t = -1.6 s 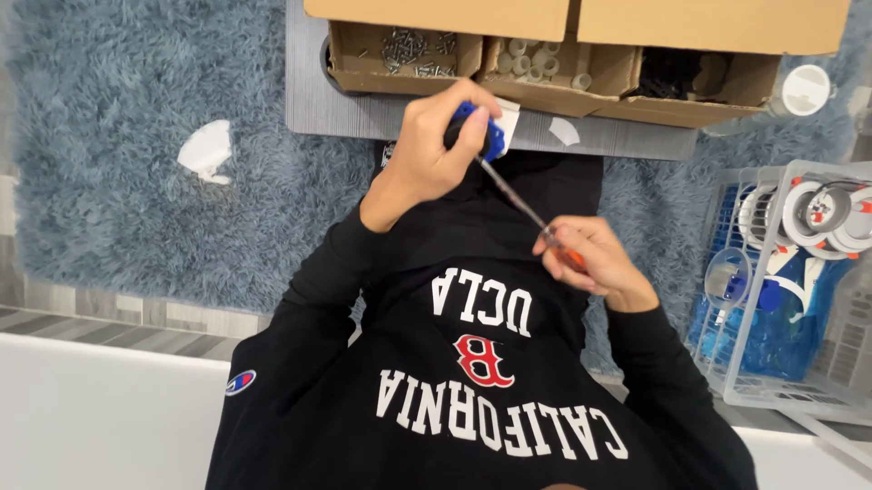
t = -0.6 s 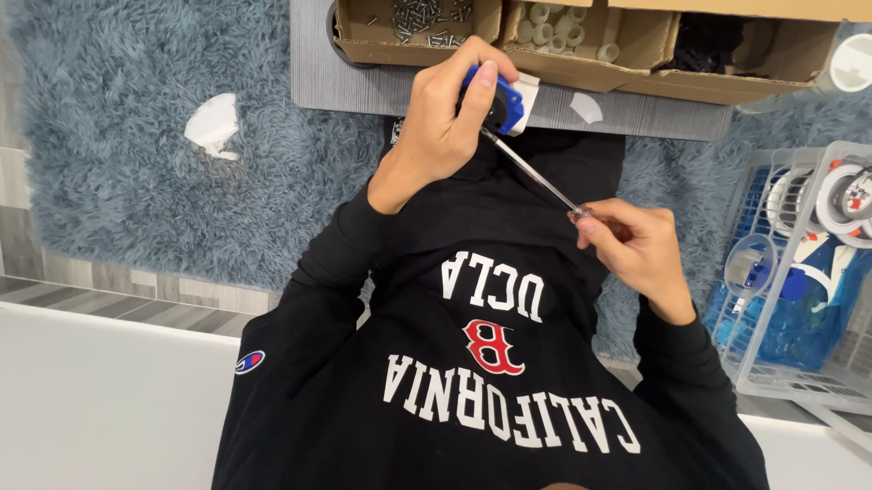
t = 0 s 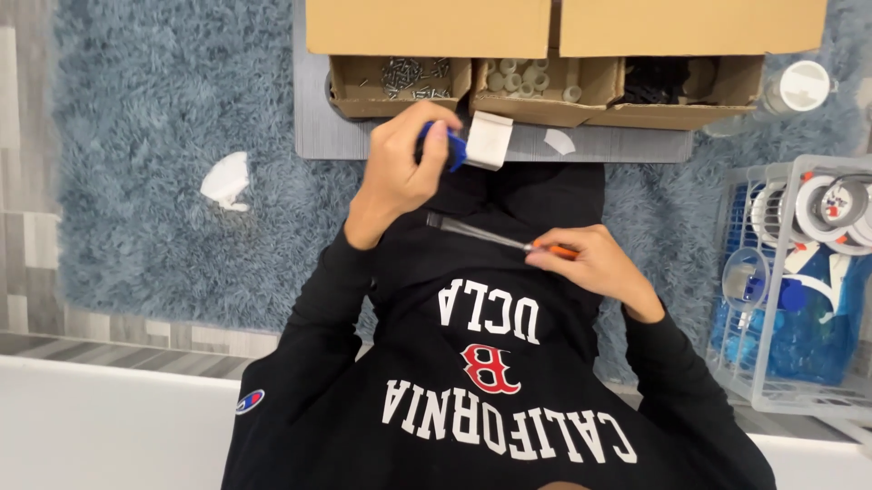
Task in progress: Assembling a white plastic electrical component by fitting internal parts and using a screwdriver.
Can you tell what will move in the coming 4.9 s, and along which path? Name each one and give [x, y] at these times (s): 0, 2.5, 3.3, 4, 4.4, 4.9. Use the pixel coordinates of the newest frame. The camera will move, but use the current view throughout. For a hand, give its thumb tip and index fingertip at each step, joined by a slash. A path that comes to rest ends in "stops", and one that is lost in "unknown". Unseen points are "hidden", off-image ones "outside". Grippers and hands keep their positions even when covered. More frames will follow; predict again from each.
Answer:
blue socket cover with hinged lid: [443, 146] [537, 238] [512, 241] [520, 232] [514, 242] [523, 244]
right hand: [536, 257]/[535, 250] [521, 255]/[519, 216] [487, 249]/[510, 209] [562, 225]/[550, 190] [493, 252]/[513, 217] [501, 257]/[521, 220]

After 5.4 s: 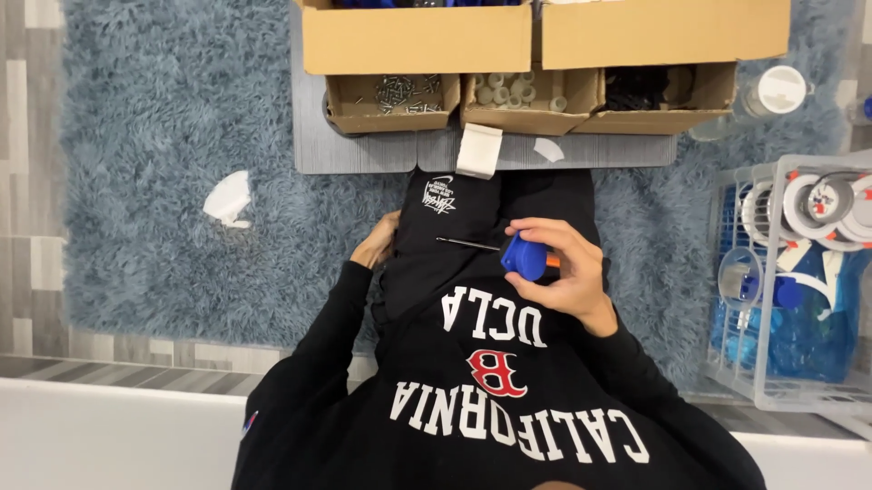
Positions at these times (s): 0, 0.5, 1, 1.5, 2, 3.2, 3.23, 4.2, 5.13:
blue socket cover with hinged lid: [525, 256] [522, 255] [523, 256] [526, 255] [526, 253] [535, 250] [537, 250] [503, 232] [511, 231]
left hand: [414, 211]/[421, 211] [420, 213]/[430, 210] [434, 204]/[431, 196] [427, 201]/[432, 201] [427, 215]/[427, 212] [408, 216]/[415, 213] [407, 211]/[413, 209] [483, 217]/[513, 207] [500, 242]/[520, 207]
right hand: [504, 269]/[521, 233] [501, 271]/[519, 234] [502, 272]/[519, 235] [506, 271]/[524, 234] [506, 268]/[522, 232] [514, 264]/[536, 227] [515, 264]/[539, 225] [480, 250]/[500, 211] [490, 250]/[527, 206]

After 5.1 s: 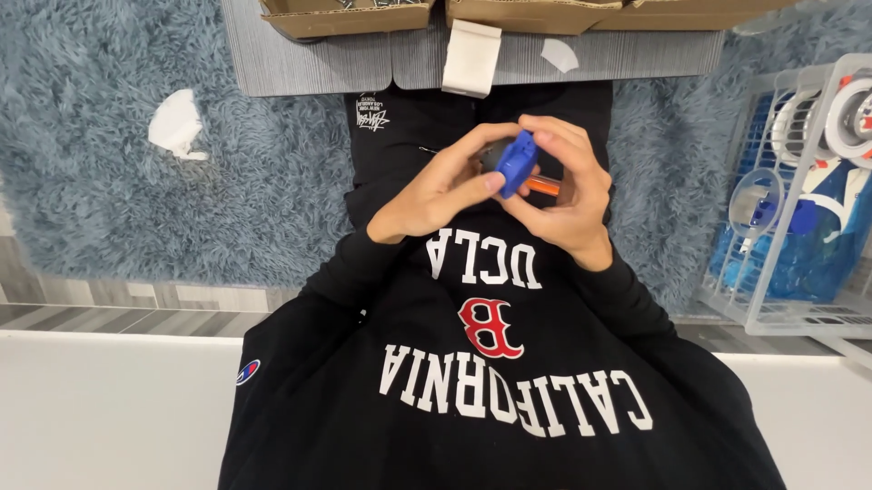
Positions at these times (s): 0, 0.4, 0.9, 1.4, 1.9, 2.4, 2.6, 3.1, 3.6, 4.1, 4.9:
white plastic socket housing: [471, 59] [471, 59] [471, 59] [471, 59] [497, 63] [480, 109] [487, 116] [499, 121] [497, 119] [512, 130] [516, 123]
left hand: [501, 179]/[527, 131] [519, 172]/[525, 119] unknown
right hand: [487, 186]/[535, 130] [538, 162]/[550, 118] [519, 166]/[532, 118] [489, 120]/[502, 76] [483, 103]/[507, 72] [464, 162]/[511, 92] [474, 171]/[517, 79] [477, 161]/[530, 94] [493, 146]/[520, 92] [491, 181]/[525, 79] [487, 184]/[524, 80]

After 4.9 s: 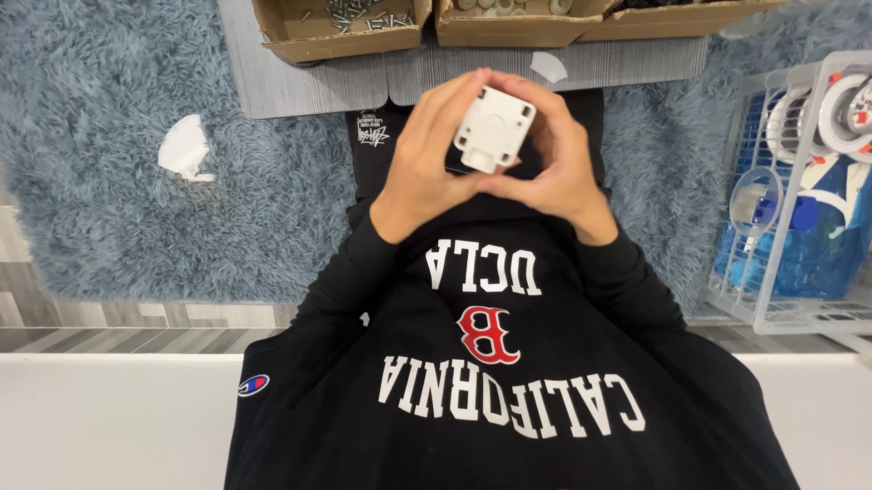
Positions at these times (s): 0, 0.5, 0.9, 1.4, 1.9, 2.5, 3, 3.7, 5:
white plastic socket housing: [493, 129] [469, 80] [477, 80] [468, 84] [471, 83] [470, 80] [468, 81] [470, 82] [478, 80]
small flat white plastic piece: [549, 65] [538, 57] [510, 81] [454, 73] [455, 74] [456, 72] [454, 70] [461, 72] [501, 61]
left hand: [515, 164]/[484, 79] [489, 114]/[453, 37] [495, 114]/[461, 44] [485, 117]/[463, 44] [489, 113]/[464, 45] [484, 117]/[464, 44] [485, 115]/[465, 44] [483, 115]/[464, 45] [495, 113]/[465, 44]
right hand: [477, 188]/[506, 86] [532, 92]/[542, 62] [520, 87]/[520, 76] [470, 75]/[462, 62] [471, 78]/[464, 67] [473, 78]/[465, 65] [471, 76]/[464, 62] [474, 75]/[468, 66] [514, 64]/[507, 48]

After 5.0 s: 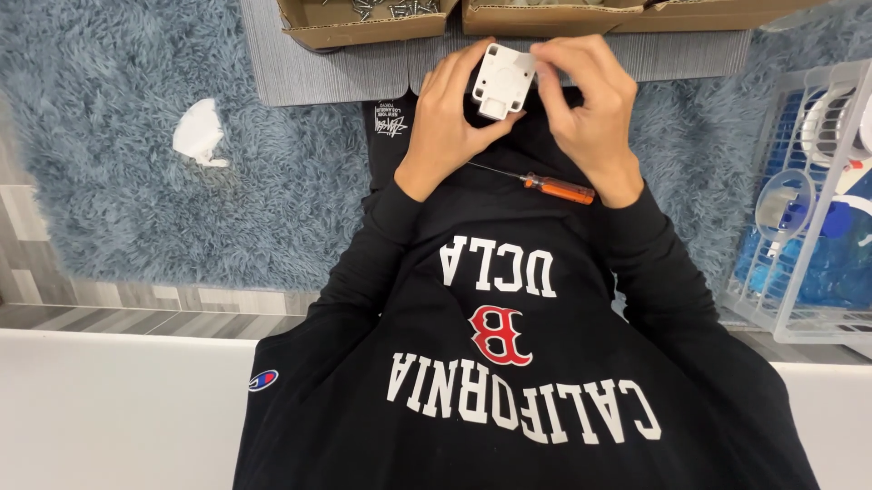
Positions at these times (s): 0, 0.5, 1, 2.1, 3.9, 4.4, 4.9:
white plastic socket housing: [503, 80] [502, 81] [501, 81] [490, 104] hidden hidden hidden
small flat white plastic piece: [529, 63] [527, 68] [520, 76] [559, 66] [580, 54] stops
left hand: [518, 113]/[490, 42] [517, 114]/[492, 44] [517, 114]/[492, 43] [487, 129]/[490, 52] [528, 98]/[521, 75] [532, 98]/[523, 84] [522, 106]/[522, 84]
right hand: [542, 66]/[536, 49] [542, 72]/[538, 58] [532, 85]/[527, 73] [576, 74]/[572, 62] unknown

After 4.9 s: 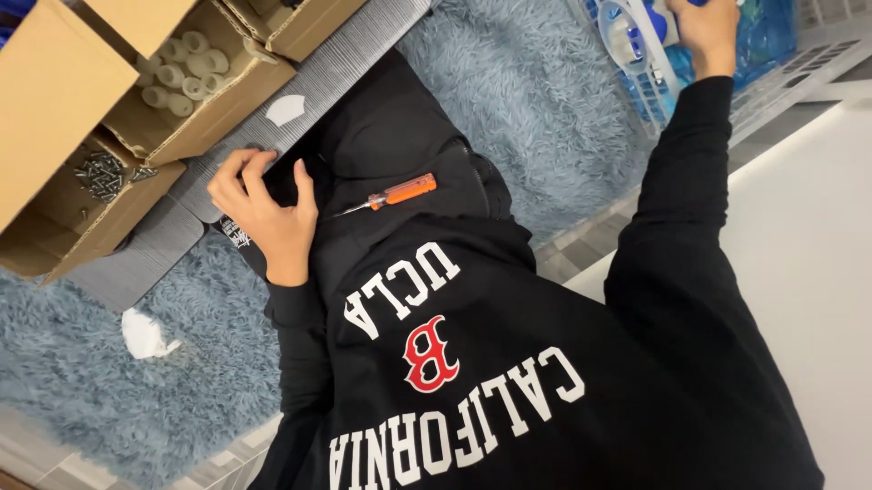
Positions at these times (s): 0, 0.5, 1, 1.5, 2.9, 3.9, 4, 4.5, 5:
assembled white and blue socket: hidden [612, 0] [260, 162] [266, 156] [262, 164] [262, 164] [258, 168] [265, 153] [267, 152]
white plastic cable gland nut: hidden hidden [244, 171] [247, 157] [239, 166] [224, 185] [219, 188] [144, 217] [131, 220]
left hand: [299, 162]/[275, 152] [292, 170]/[260, 155] [256, 180]/[226, 149] [256, 164]/[237, 162] [246, 170]/[225, 165] [238, 183]/[219, 164] [238, 184]/[211, 170] [165, 228]/[126, 223] [133, 236]/[108, 214]

